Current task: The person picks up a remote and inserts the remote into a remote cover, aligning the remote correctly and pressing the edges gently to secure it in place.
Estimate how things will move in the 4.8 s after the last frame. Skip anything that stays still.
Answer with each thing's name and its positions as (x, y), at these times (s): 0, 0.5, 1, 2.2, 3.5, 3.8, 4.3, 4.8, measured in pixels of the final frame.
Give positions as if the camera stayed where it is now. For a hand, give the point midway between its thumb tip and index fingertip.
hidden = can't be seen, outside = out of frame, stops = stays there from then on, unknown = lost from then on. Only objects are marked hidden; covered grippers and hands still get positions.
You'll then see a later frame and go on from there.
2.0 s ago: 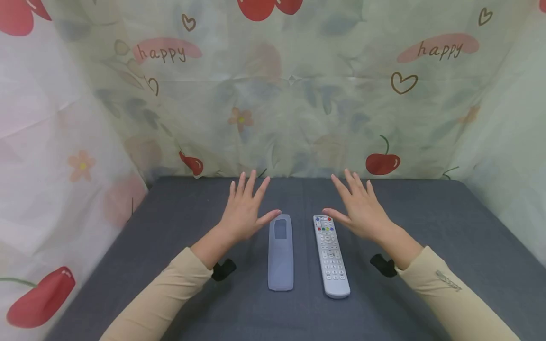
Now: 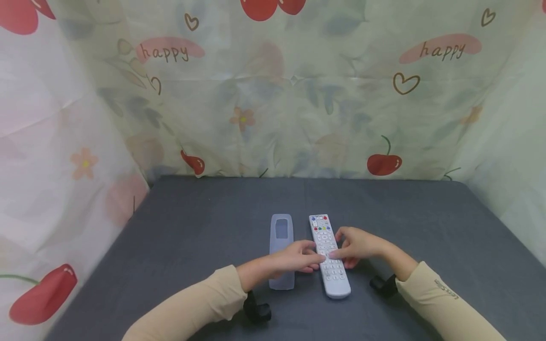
white remote control: (328, 255) (319, 243) (306, 233) (303, 222) stops
left hand: (318, 248) (308, 233) (297, 223) (293, 214) (294, 208) stops
right hand: (329, 246) (322, 239) (311, 231) (305, 219) (307, 215) (307, 213) (306, 210) (309, 209)

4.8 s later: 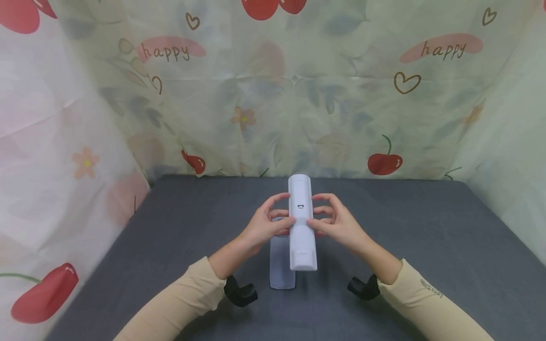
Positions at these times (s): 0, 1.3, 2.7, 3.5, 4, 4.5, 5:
white remote control: (301, 221) (308, 222) (313, 209) (308, 201) (305, 202) (301, 203) (299, 203)
left hand: (292, 205) (277, 219) (273, 230) (273, 230) (273, 230) (273, 226) (273, 225)
right hand: (309, 208) (313, 208) (319, 200) (315, 196) (312, 198) (307, 200) (306, 200)

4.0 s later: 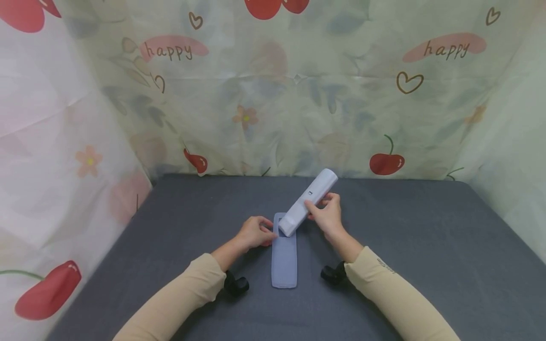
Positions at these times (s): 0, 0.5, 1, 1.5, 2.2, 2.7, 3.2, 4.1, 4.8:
white remote control: (307, 202) (303, 202) (301, 203) (299, 202) (299, 201) (299, 202) (297, 202) (290, 203) (290, 206)
left hand: (275, 229) (275, 226) (275, 224) (274, 224) (274, 224) (277, 222) stops
right hand: (314, 198) (309, 199) (308, 199) (307, 198) (305, 197) (306, 198) (303, 196) (294, 194) (294, 197)

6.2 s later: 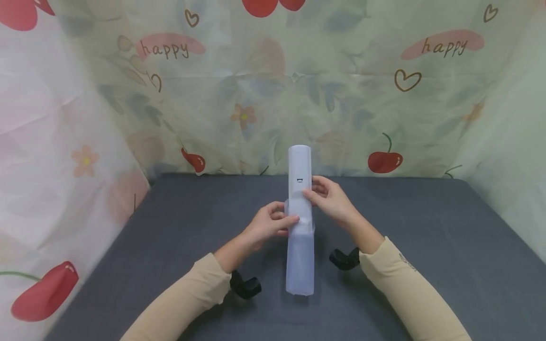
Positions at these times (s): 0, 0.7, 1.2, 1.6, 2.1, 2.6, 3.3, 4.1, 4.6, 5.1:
white remote control: (299, 189) (290, 180) (294, 181) (295, 179) (302, 181) (305, 177) (301, 180) (292, 178) (296, 178) (305, 179)
translucent silicone remote cover: (300, 248) (297, 239) (301, 239) (300, 238) (297, 238) stops
left hand: (294, 211) (288, 201) (293, 200) (293, 199) (291, 199) (287, 204) (292, 201) stops
right hand: (303, 185) (306, 209) (308, 206) (308, 201) (305, 194) (306, 191) (305, 194) (308, 202) (308, 199) (307, 186)

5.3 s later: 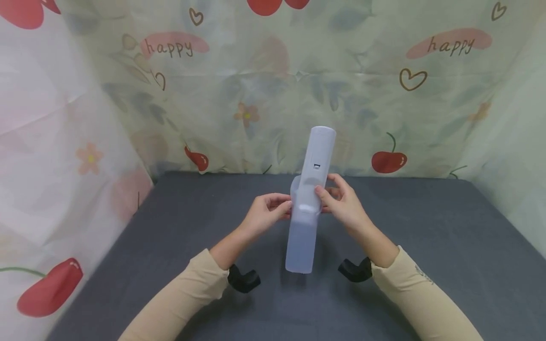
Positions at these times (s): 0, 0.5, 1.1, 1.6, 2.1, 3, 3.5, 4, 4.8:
white remote control: (314, 173) (311, 179) (309, 179) (299, 183) (297, 182) (297, 182) (304, 189) (307, 186) (304, 191)
translucent silicone remote cover: (303, 229) (303, 234) (303, 235) (298, 238) (295, 235) (299, 235) (299, 239) (303, 237) (301, 242)
right hand: (314, 182) (312, 186) (311, 185) (307, 187) (310, 206) (310, 199) (310, 190) (313, 187) (308, 191)

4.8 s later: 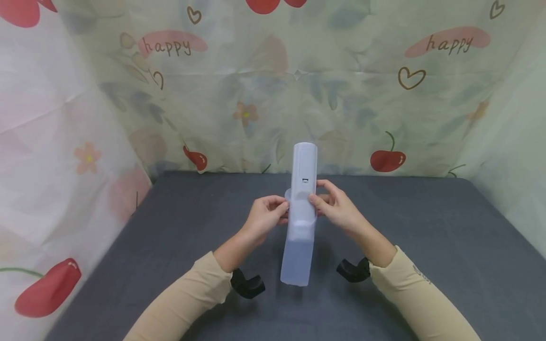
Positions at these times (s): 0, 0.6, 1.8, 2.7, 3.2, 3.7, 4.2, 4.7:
right hand: (307, 190) (308, 194) (310, 203) (307, 192) (313, 188) (308, 190) stops

